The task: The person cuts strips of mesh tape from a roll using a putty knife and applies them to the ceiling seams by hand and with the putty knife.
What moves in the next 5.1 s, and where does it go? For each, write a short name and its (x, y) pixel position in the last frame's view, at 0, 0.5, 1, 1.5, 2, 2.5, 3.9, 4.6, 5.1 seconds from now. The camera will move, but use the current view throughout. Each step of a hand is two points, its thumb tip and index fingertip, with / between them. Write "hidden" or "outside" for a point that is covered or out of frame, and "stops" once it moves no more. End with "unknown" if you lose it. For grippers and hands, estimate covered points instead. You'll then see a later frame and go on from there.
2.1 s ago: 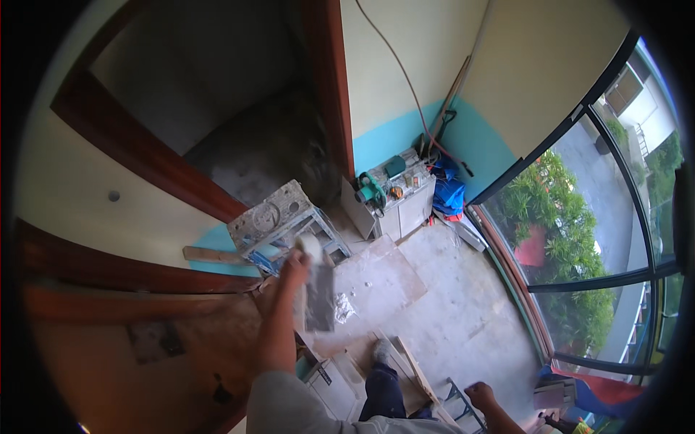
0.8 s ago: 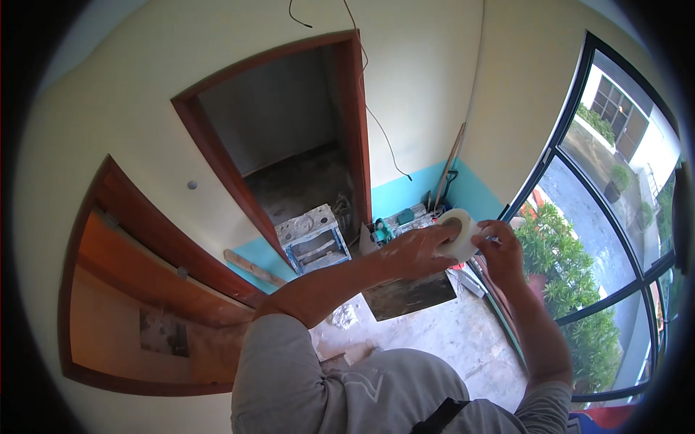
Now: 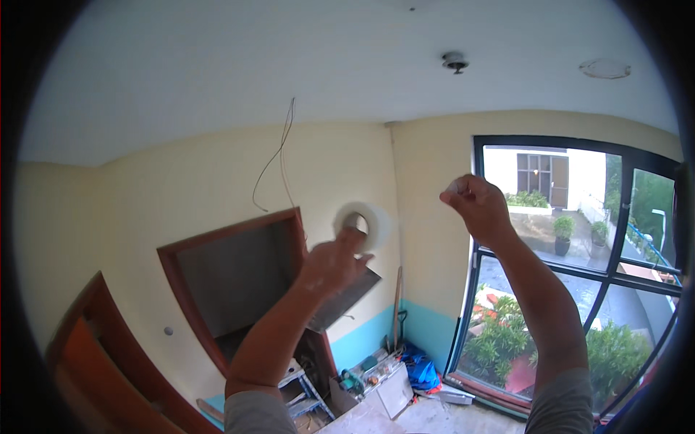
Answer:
roll of white mesh tape: (362, 227) (371, 84) (419, 30) (380, 38) (442, 98) (493, 358) (472, 404) (460, 420) (483, 422)
wide putty knife with wooden grip: (345, 297) (369, 193) (422, 145) (404, 140) (426, 194) (442, 385) (439, 413) (438, 395) (462, 396)
left hand: (369, 259)/(358, 238) (387, 123)/(371, 97) (434, 62)/(412, 36) (408, 58)/(376, 40) (444, 128)/(423, 105) (485, 361)/(486, 355) (474, 394)/(466, 408) (423, 363)/(423, 378) (448, 376)/(453, 378)
right hand: (443, 196)/(451, 198) (587, 44)/(588, 48) unknown

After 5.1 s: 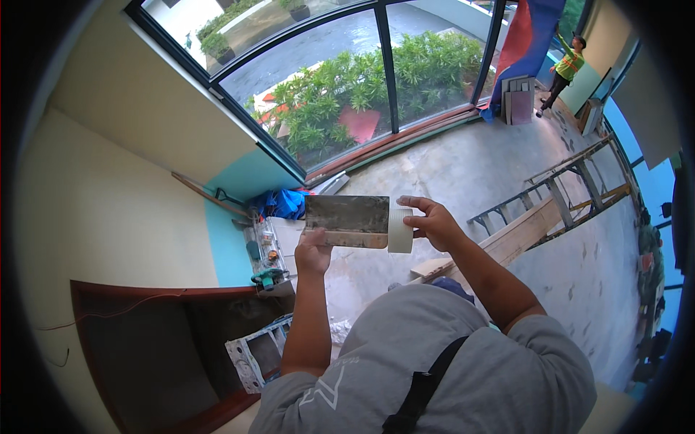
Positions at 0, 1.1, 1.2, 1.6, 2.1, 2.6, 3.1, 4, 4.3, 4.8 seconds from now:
roll of white mesh tape: (401, 230) (483, 186) (485, 184) (495, 173) (503, 170) (474, 170) (260, 267) (227, 321) (246, 326) (252, 368)
wide putty knife with wooden grip: (346, 221) (426, 189) (430, 187) (387, 191) (448, 174) (386, 229) (313, 306) (288, 343) (302, 345) (290, 363)
strip of mesh tape: hidden hidden hidden hidden hidden (448, 148) (294, 197) (249, 263) (258, 273) hidden
left hand: (311, 224)/(317, 216) (447, 206)/(459, 187) (451, 203)/(464, 184) (437, 194)/(443, 184) (467, 188)/(477, 171) (380, 202)/(361, 188) (301, 261)/(291, 251) (271, 309)/(262, 299) (281, 314)/(274, 309) (260, 367)/(258, 370)
right hand: (406, 220)/(400, 202) (459, 198)/(450, 167) (461, 196)/(451, 166) (471, 192)/(463, 159) (475, 187)/(467, 151) (450, 183)/(442, 151) (306, 233)/(296, 195) (268, 277)/(250, 255) (276, 290)/(261, 270) (413, 234)/(413, 231)

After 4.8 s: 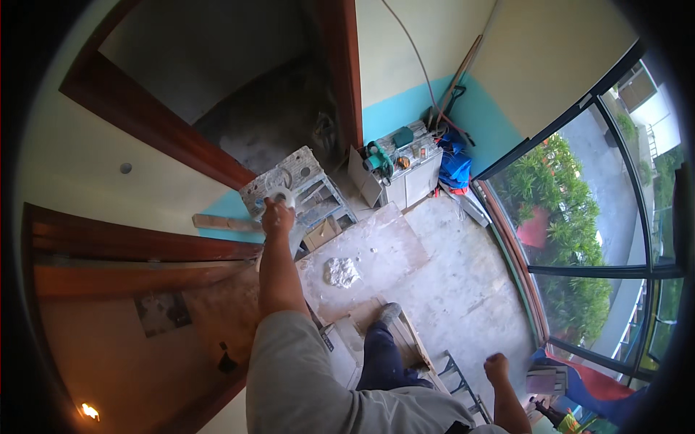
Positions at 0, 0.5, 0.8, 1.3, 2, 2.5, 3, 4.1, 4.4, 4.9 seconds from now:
roll of white mesh tape: (281, 200) (262, 193) (265, 195) (279, 232) stops
wide putty knife with wooden grip: (322, 271) (283, 236) (292, 234) (547, 349) hidden hidden hidden hidden hidden hidden
left hand: (287, 211)/(279, 207) (273, 201)/(263, 193) (284, 195)/(274, 198) (585, 330)/(608, 292) unknown
right hand: (484, 362)/(486, 360) (495, 383)/(498, 379) (500, 368)/(502, 366) (634, 374)/(635, 370) unknown

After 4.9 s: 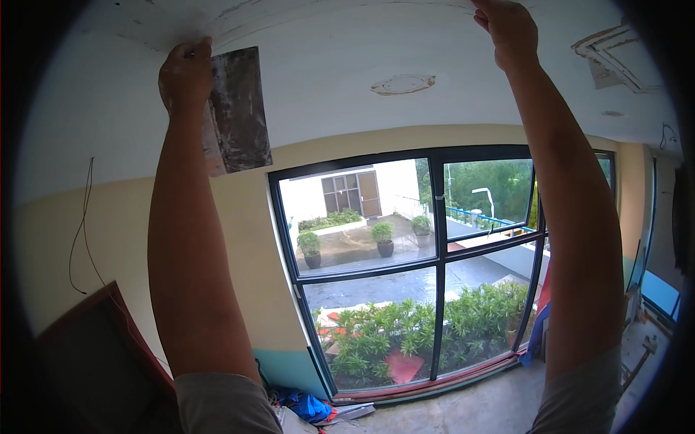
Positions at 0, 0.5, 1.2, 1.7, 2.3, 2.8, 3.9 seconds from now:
wide putty knife with wooden grip: (236, 111) (235, 112) (327, 121) (343, 120) (416, 104) (310, 34) (255, 428)
strip of mesh tape: (339, 8) (327, 12) (317, 10) (331, 11) (331, 11) hidden hidden
left hand: (208, 39)/(197, 48) (209, 39)/(195, 54) (334, 30)/(317, 13) (350, 26)/(315, 22) (417, 99)/(396, 89) (302, 28)/(283, 34) (228, 421)/(220, 416)
right hand: outside/(490, 10) outside outside (348, 66)/(364, 44) (435, 63)/(446, 58) (485, 25)/(502, 20) (411, 375)/(419, 373)

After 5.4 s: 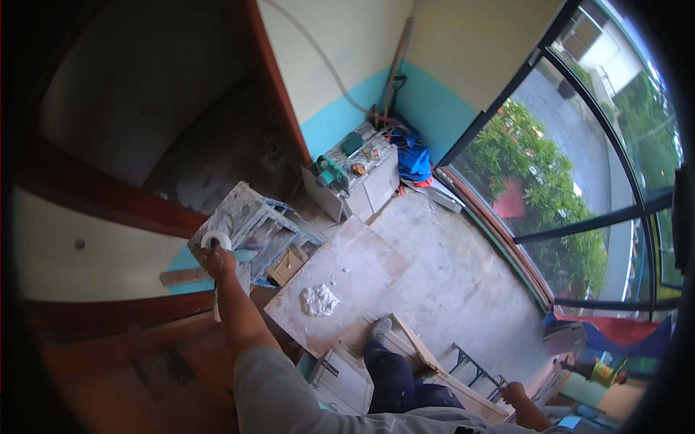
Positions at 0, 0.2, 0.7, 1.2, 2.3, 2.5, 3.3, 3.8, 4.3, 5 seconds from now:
roll of white mesh tape: (216, 242) (268, 246) (567, 368) hidden hidden hidden hidden hidden hidden hidden
wide putty knife with wooden grip: (223, 298) (275, 298) (478, 364) (590, 424) hidden hidden hidden hidden (576, 433) (550, 411)
left hand: (227, 246)/(218, 239) (273, 257)/(262, 252) (518, 359)/(516, 343) outside/(594, 432) unknown
right hand: (499, 390)/(502, 395) (488, 388)/(491, 394) (539, 364)/(533, 352) unknown

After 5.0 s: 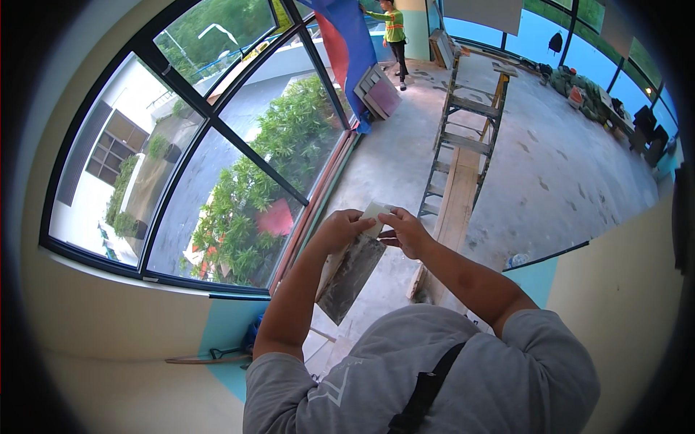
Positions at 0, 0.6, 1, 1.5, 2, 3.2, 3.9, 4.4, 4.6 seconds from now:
roll of white mesh tape: (376, 218) (377, 248) (376, 256) (386, 252) (389, 255) (378, 250) (283, 344) (280, 400) (300, 415)
wide putty knife with wooden grip: (350, 278) (328, 218) (353, 232) (335, 247) (351, 262) (338, 267) (290, 380) (327, 428) (343, 430)
strip of mesh tape: hidden hidden hidden hidden hidden (359, 226) (256, 318) (256, 389) (278, 388)
left hand: (374, 221)/(365, 225) (280, 182)/(304, 189) (318, 225)/(336, 221) (328, 262)/(322, 247) (363, 273)/(370, 255) (334, 277)/(331, 258) (254, 381)/(261, 374) (293, 411)/(289, 406) (307, 419)/(307, 416)
right hand: (382, 214)/(382, 213) (373, 234)/(373, 209) (377, 243)/(371, 231) (388, 254)/(375, 229) (391, 258)/(374, 229) (380, 253)/(364, 219) (276, 341)/(262, 316) (270, 401)/(259, 383) (284, 395)/(281, 380)

